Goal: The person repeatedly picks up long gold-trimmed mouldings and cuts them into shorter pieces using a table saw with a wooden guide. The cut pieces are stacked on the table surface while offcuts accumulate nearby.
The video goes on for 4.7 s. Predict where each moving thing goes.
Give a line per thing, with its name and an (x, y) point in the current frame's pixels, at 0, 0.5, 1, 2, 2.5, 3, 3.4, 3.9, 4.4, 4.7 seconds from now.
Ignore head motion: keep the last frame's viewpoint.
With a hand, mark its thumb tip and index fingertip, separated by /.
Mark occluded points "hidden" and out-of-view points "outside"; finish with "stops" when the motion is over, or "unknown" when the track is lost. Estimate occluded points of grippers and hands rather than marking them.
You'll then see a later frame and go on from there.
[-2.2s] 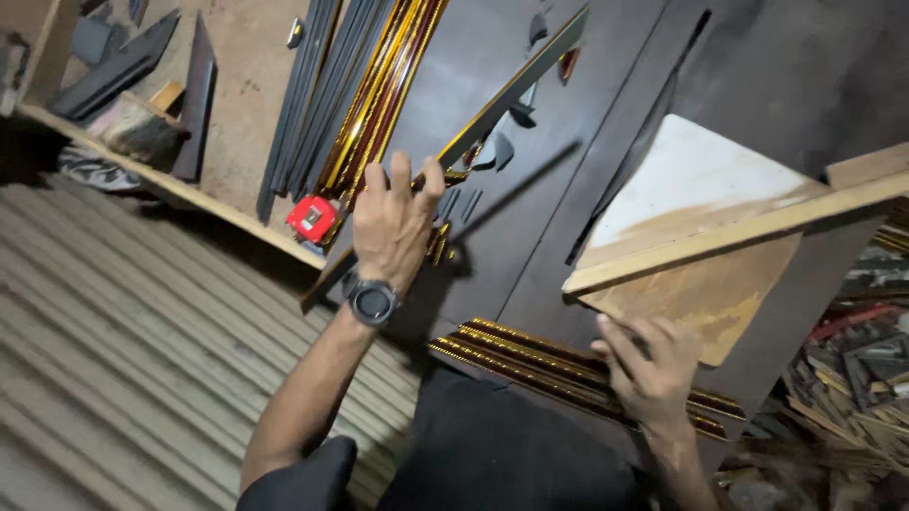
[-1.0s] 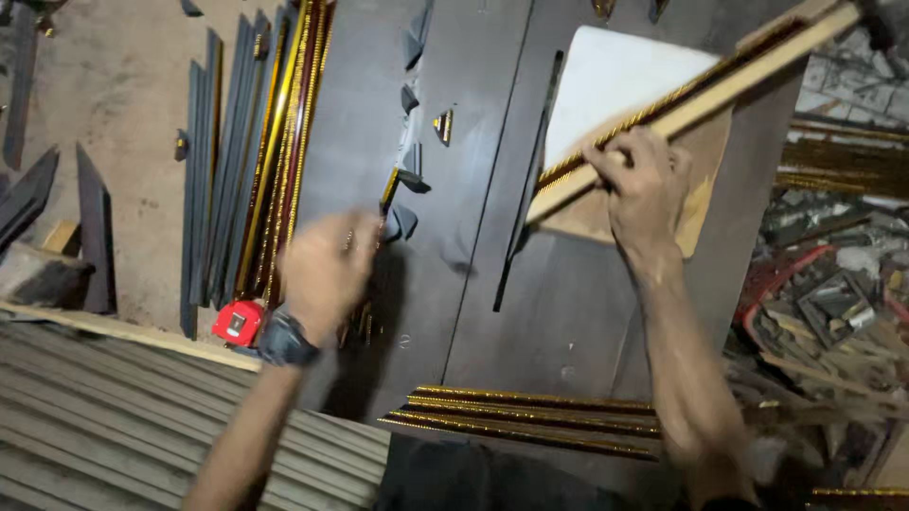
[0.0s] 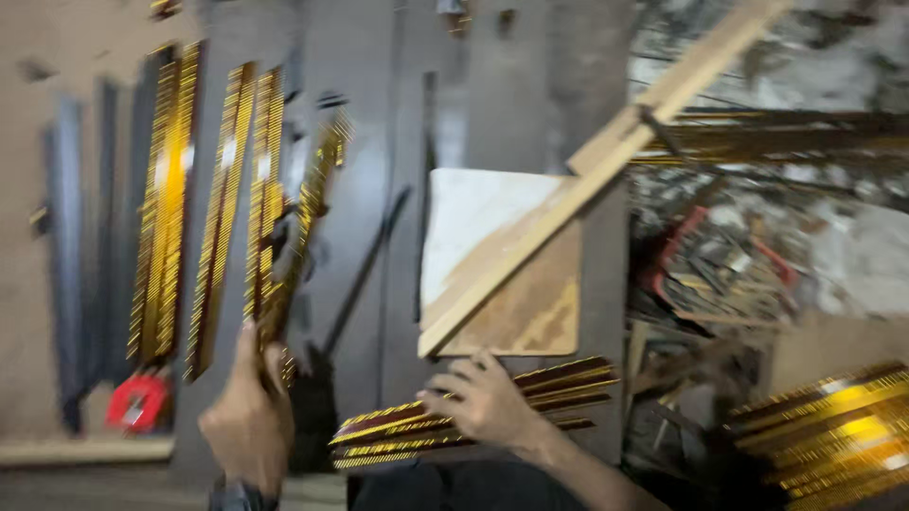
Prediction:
wooden mitre guide sled: (504, 260) (504, 260) (504, 158) (495, 278) (545, 163) (503, 273) (503, 273) (503, 268) stops
gold-trimmed moulding: (298, 255) (516, 252) (528, 115) (474, 383) (474, 383) (474, 383) hidden hidden hidden hidden
gold-trimmed moulding: (220, 220) (220, 220) (226, 210) (489, 270) (565, 125) (493, 329) (475, 391) hidden hidden hidden
gold-trimmed moulding: (264, 213) (264, 213) (264, 213) (264, 213) (301, 171) (186, 261) (475, 297) (515, 236) (521, 224) (520, 237)
left hand: (278, 358)/(251, 334) (407, 344)/(399, 331) (255, 287)/(224, 279) (392, 354)/(383, 341) (325, 277)/(308, 282) (202, 319)/(190, 334) (398, 375)/(387, 352) (415, 326)/(395, 338) (152, 219)/(106, 204) (207, 259)/(173, 230)
right hand: (437, 398)/(428, 384) (502, 272)/(503, 243) (479, 195)/(469, 189) (486, 269)/(489, 245) (510, 206)/(497, 196) (461, 331)/(466, 330) (453, 315)/(456, 301) (488, 310)/(470, 281) (486, 291)/(467, 269) (491, 289)/(478, 270)

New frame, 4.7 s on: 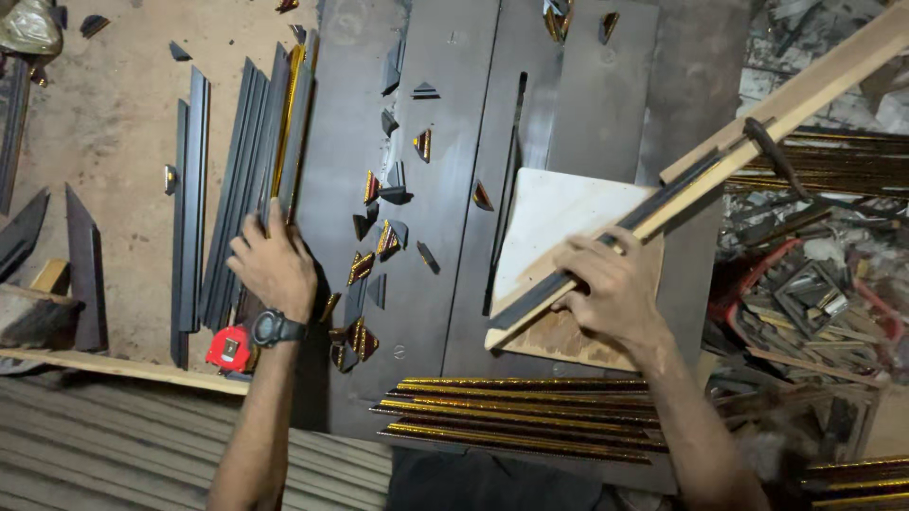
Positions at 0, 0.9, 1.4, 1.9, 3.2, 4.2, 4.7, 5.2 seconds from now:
wooden mitre guide sled: (582, 267) (574, 282) (591, 259) (567, 258) (582, 202) (595, 275) (595, 275) (580, 270)
gold-trimmed moulding: (604, 241) (538, 405) (538, 405) hidden hidden hidden hidden hidden
gold-trimmed moulding: (294, 156) (565, 271) (614, 228) (592, 233) (531, 385) hidden hidden hidden
gold-trimmed moulding: hidden (343, 187) (343, 187) (315, 157) (587, 191) (562, 396) hidden hidden
gold-trimmed moulding: hidden (344, 224) (344, 224) (344, 224) (348, 204) (550, 304) (606, 244) (594, 244)
left hand: (297, 226)/(272, 195) (455, 349)/(449, 328) (482, 301)/(470, 303) (295, 255)/(278, 251) (397, 283)/(383, 289) (457, 355)/(456, 334) (501, 314)/(479, 323) (480, 329)/(466, 328)
right hand: (568, 290)/(558, 269) (561, 271)/(563, 257) (559, 268)/(541, 246) (557, 291)/(557, 268) (544, 219)/(529, 205) (519, 315)/(521, 303) (577, 293)/(583, 248) (553, 308)/(543, 279)

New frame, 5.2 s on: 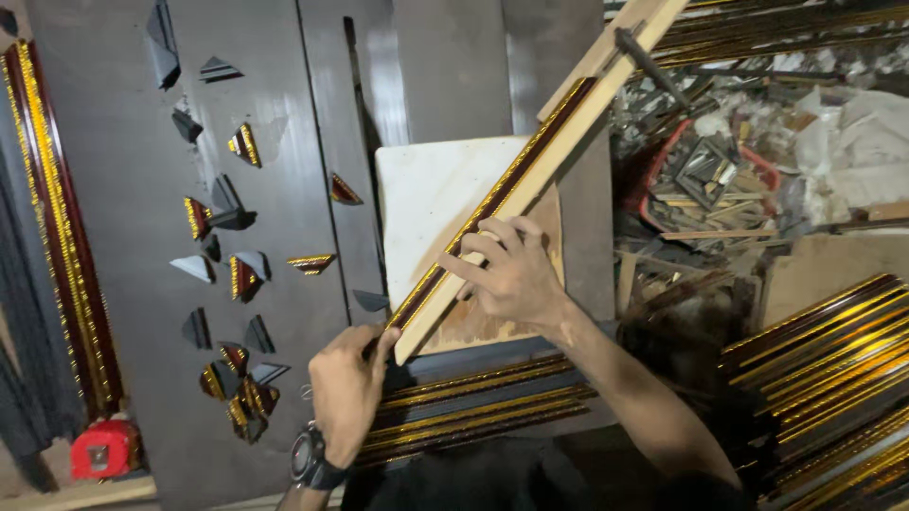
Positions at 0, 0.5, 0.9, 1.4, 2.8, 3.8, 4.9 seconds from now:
wooden mitre guide sled: (473, 247) (472, 168) (465, 243) (461, 241) (483, 258) (483, 258) (445, 244)
gold-trimmed moulding: (490, 206) (510, 126) (508, 193) (507, 190) (506, 273) (463, 391) (463, 391)
bundle of gold-trimmed mouldings: (50, 248) (63, 241) (69, 240) (22, 241) (146, 229) (95, 308) (95, 308)
gold-trimmed moulding: hidden hidden hidden hidden hidden (457, 225) (477, 206)
left hand: (392, 330)/(378, 331) (46, 250)/outside (114, 250)/outside (61, 264)/outside (143, 252)/(101, 241) (380, 358)/(366, 340) (177, 335)/(159, 336)
right hand: (466, 284)/(446, 258) (457, 184)/(448, 173) (467, 269)/(444, 252) (476, 258)/(446, 249) (456, 312)/(442, 314) (474, 242)/(463, 235) (443, 268)/(439, 256)

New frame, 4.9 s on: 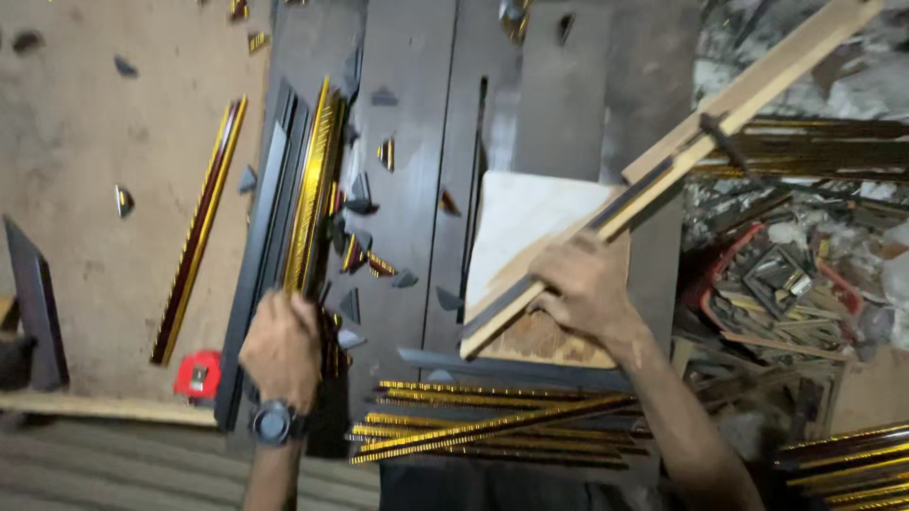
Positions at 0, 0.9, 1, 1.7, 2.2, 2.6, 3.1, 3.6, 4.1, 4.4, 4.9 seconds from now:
wooden mitre guide sled: (550, 267) (549, 279) (553, 278) (571, 279) (571, 279) (571, 279) (571, 279) (571, 279) (565, 223) (572, 272) (572, 272)
gold-trimmed moulding: (568, 244) (521, 387) (521, 387) (521, 387) hidden hidden hidden hidden hidden hidden hidden
gold-trimmed moulding: (308, 206) (564, 245) (570, 244) (571, 271) (522, 398) (518, 397) hidden hidden hidden hidden hidden
gold-trimmed moulding: hidden (295, 228) (295, 228) (332, 217) (328, 233) (313, 236) (549, 287) (568, 236) (591, 188) (551, 325) (544, 389)
gold-trimmed moulding: hidden hidden hidden hidden hidden hidden (320, 271) (320, 271) (324, 234) (276, 240) (560, 257)
left hand: (296, 295)/(282, 292) (463, 335)/(451, 332) (474, 330)/(459, 329) (328, 282)/(308, 288) (297, 293)/(291, 293) (304, 298)/(282, 301) (439, 362)/(437, 349) (467, 328)/(458, 324) (329, 284)/(300, 277) (274, 304)/(267, 301) (450, 349)/(445, 331)
right hand: (535, 291)/(534, 278) (552, 288)/(558, 253) (549, 305)/(541, 270) (548, 291)/(543, 288) (508, 396)/(504, 376) (511, 384)/(508, 366) (499, 305)/(496, 299) (544, 304)/(536, 267) (540, 241)/(540, 219) (524, 324)/(523, 315) (547, 269)/(539, 263)

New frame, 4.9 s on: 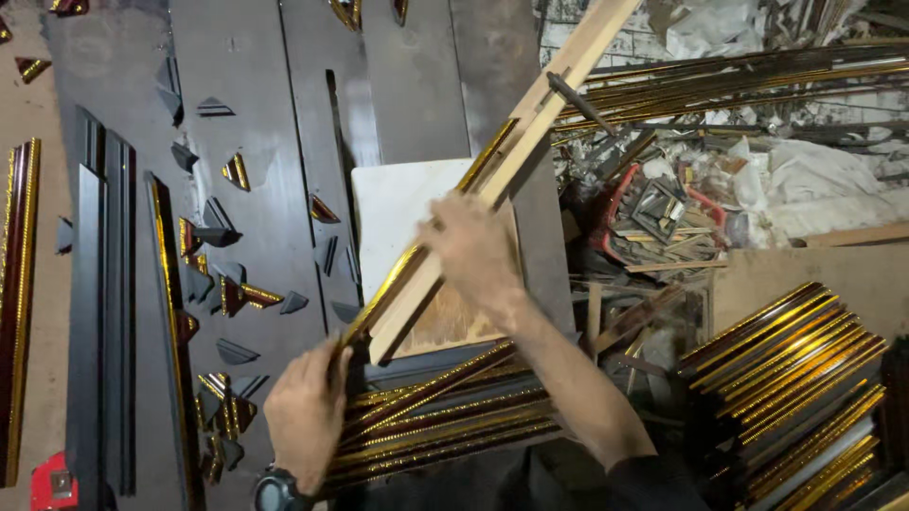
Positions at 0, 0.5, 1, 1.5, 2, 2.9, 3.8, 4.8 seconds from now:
wooden mitre guide sled: (439, 258) (448, 231) (428, 257) (428, 257) (428, 257) (428, 257) (428, 257) (408, 248)
gold-trimmed moulding: (426, 238) (456, 201) (448, 233) (404, 369) (404, 369) hidden hidden hidden
gold-trimmed moulding: (175, 341) (175, 341) (134, 332) (391, 298) (422, 235) (471, 280) (438, 350) (438, 350)
gold-trimmed moulding: hidden hidden hidden hidden hidden (165, 283) (411, 253) (431, 209)
left hand: (348, 360)/(338, 343) (342, 320)/(335, 328) (150, 363)/(134, 361) (347, 376)/(341, 353) (338, 359)/(331, 349) (159, 345)/(151, 354) (335, 364)/(324, 349) (176, 367)/(150, 372)
right hand: (426, 253)/(418, 249) (420, 249)/(417, 234) (426, 287)/(423, 265) (392, 295)/(382, 291) (449, 241)/(443, 209) (414, 308)/(411, 306) (419, 248)/(412, 244) (420, 266)/(405, 229)

